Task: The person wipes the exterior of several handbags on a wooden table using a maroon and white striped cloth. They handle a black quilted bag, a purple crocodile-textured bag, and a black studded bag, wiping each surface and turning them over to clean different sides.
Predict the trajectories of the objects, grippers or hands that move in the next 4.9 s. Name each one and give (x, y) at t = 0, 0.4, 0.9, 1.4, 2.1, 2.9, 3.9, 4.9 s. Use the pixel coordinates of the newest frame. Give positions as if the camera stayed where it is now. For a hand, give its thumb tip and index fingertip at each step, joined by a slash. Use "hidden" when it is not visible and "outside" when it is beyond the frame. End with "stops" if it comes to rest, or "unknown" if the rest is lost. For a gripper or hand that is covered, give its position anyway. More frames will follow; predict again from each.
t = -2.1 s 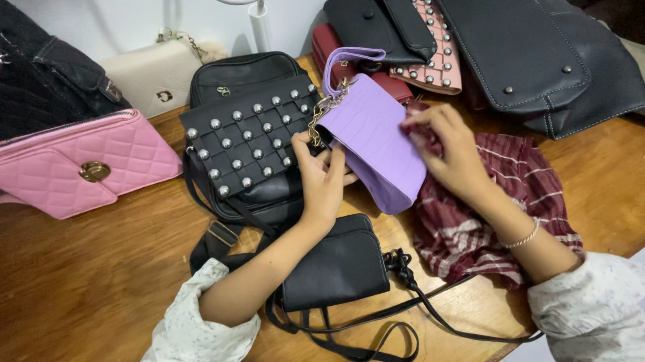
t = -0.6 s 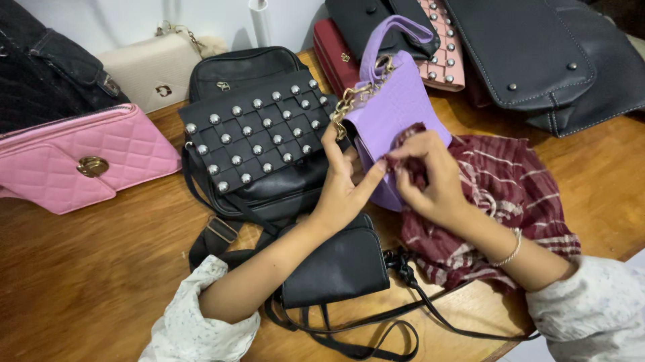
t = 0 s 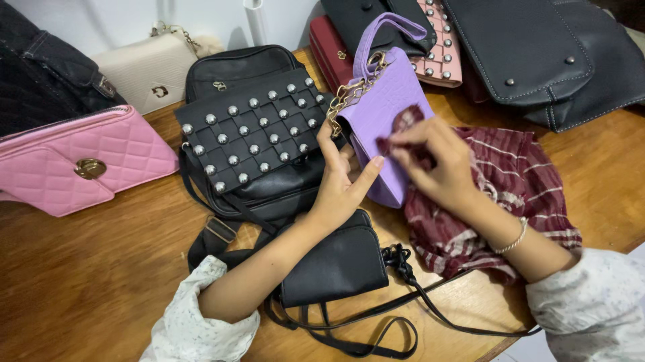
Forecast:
purple crocodile-textured handbag: (388, 123) (390, 124) (390, 123) (392, 126) (416, 135) (398, 126) (381, 123) (378, 118)
maroon and white striped cloth: (489, 199) (493, 196) (494, 195) (499, 195) (501, 198) (505, 197) (503, 198) (505, 192)
left hand: (378, 161)/(338, 116) (380, 163)/(339, 116) (381, 163)/(339, 115) (386, 169)/(347, 117) (403, 186)/(362, 126) (387, 167)/(349, 116) (365, 151)/(323, 115) (363, 146)/(321, 111)
right hand: (399, 150)/(403, 139) (404, 149)/(413, 140) (406, 147)/(412, 140) (414, 132)/(425, 123) (425, 131)/(440, 130) (413, 138)/(423, 132) (397, 160)/(400, 151) (396, 154)/(400, 144)

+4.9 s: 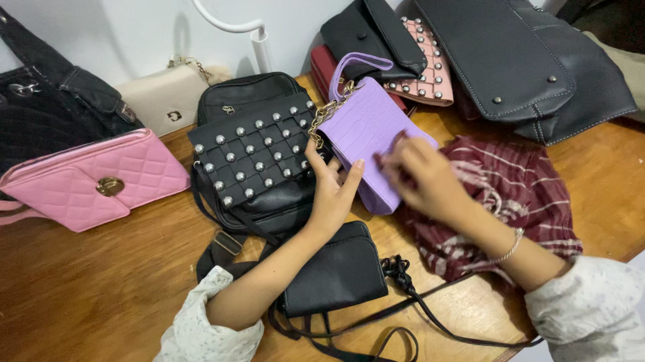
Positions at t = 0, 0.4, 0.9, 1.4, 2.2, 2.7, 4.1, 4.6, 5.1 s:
maroon and white striped cloth: (492, 206) (494, 206) (496, 205) (496, 208) (485, 210) (485, 210) (490, 207) (490, 205) (482, 214)
left hand: (359, 164)/(320, 132) (360, 165)/(321, 133) (362, 167)/(324, 133) (364, 169)/(326, 133) (363, 168)/(327, 132) (363, 168)/(327, 131) (363, 168)/(326, 132) (343, 158)/(312, 134) (332, 153)/(310, 132)
right hand: (390, 171)/(393, 162) (407, 142)/(411, 133) (414, 133)/(418, 123) (417, 125)/(422, 118) (385, 170)/(388, 162) (383, 175)/(386, 166) (408, 140)/(414, 132) (432, 119)/(433, 114) (388, 213)/(384, 218)

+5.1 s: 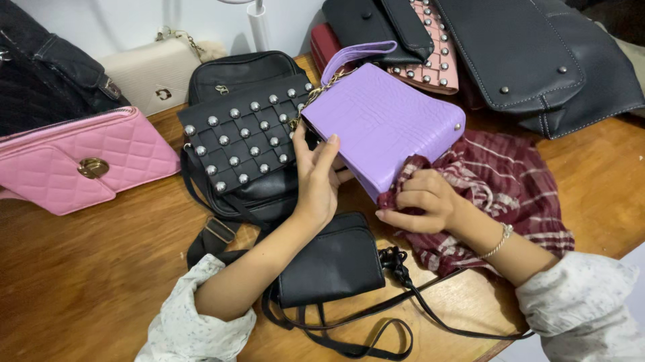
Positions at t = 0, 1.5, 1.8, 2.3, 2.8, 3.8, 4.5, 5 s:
purple crocodile-textured handbag: (383, 128) (397, 145) (407, 152) stops
maroon and white striped cloth: (486, 203) (489, 203) (486, 202) (482, 211) (480, 211) (478, 216) (479, 214) (484, 215)
left hand: (332, 139)/(308, 116) (338, 151)/(327, 115) (345, 146)/(342, 115) stops
right hand: (388, 201)/(385, 207) (461, 93)/(455, 94) (422, 114)/(414, 118) (422, 123)/(413, 125) (408, 143)/(400, 143) (422, 127)/(414, 127) (416, 134)/(407, 132) (421, 129)/(414, 127)

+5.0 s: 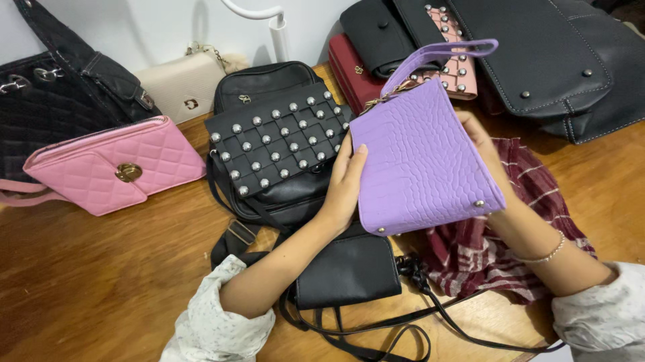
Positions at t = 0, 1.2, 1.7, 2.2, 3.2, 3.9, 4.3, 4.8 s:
purple crocodile-textured handbag: (423, 159) (424, 161) (424, 159) (419, 164) (414, 187) (416, 180) (412, 179) (421, 167)
maroon and white striped cloth: (504, 223) (501, 223) (499, 217) (495, 232) (524, 220) (522, 213) (529, 216) (508, 234)
left hand: (362, 149)/(361, 128) (364, 150)/(358, 126) (363, 149)/(361, 126) (372, 152)/(355, 122) (392, 175)/(372, 133) (390, 173)/(369, 131) (386, 167)/(361, 129) (376, 161)/(348, 126)
right hand: (440, 137)/(432, 135) (453, 121)/(444, 119) (479, 112)/(467, 111) (465, 184)/(470, 176) (425, 146)/(430, 138) (396, 235)/(395, 224) (418, 181)/(418, 169) (472, 144)/(471, 104)

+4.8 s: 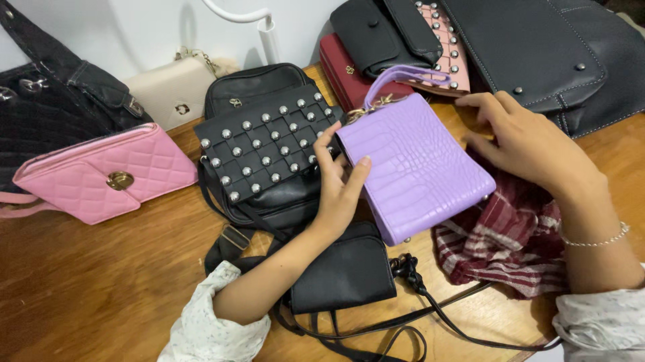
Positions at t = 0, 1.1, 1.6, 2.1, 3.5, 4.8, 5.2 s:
purple crocodile-textured handbag: (413, 166) (441, 103) (459, 134) (449, 139) (425, 198) (430, 132) (425, 147)
maroon and white striped cloth: (502, 231) (503, 223) (542, 187) (505, 226) (508, 213) (510, 212) (505, 190)
left hand: (368, 160)/(338, 126) (391, 179)/(364, 138) (401, 193)/(394, 180) (394, 186)/(393, 165) (405, 219)/(441, 203) (383, 174)/(374, 155) (388, 176)/(380, 157)
right hand: (464, 140)/(461, 100) (485, 124)/(467, 130) (604, 89)/(591, 83) (510, 94)/(515, 99) (463, 162)/(443, 126) (516, 103)/(474, 100) (536, 95)/(483, 98)

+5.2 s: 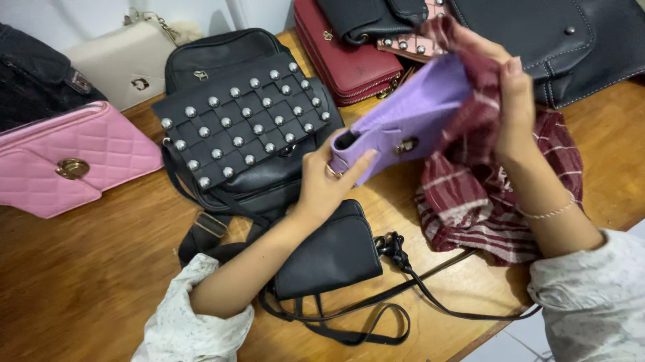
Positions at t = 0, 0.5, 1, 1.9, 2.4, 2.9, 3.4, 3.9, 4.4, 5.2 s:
purple crocodile-textured handbag: (408, 123) (370, 102) (367, 127) (381, 131) (377, 129) (373, 130) (366, 124) (372, 128) (366, 125) (380, 127)
maroon and white striped cloth: (489, 166) (493, 173) (486, 170) (485, 170) (485, 173) (488, 171) (486, 165) (496, 172) (493, 171) (499, 180)
left hand: (369, 156)/(360, 135) (335, 133)/(328, 122) (344, 135)/(335, 117) (333, 134)/(338, 114) (312, 125)/(328, 114) (313, 123)/(329, 115) (308, 123)/(321, 115) (320, 127)/(323, 120) (324, 129)/(322, 120) (330, 132)/(328, 127)
right hand: (525, 63)/(469, 68) (552, 53)/(544, 40) (409, 105)/(405, 66) (358, 149)/(349, 108) (353, 155)/(345, 113) (364, 153)/(362, 98) (366, 158)/(368, 98) (421, 96)/(433, 104) (414, 92)/(428, 97) (423, 96)/(427, 98)

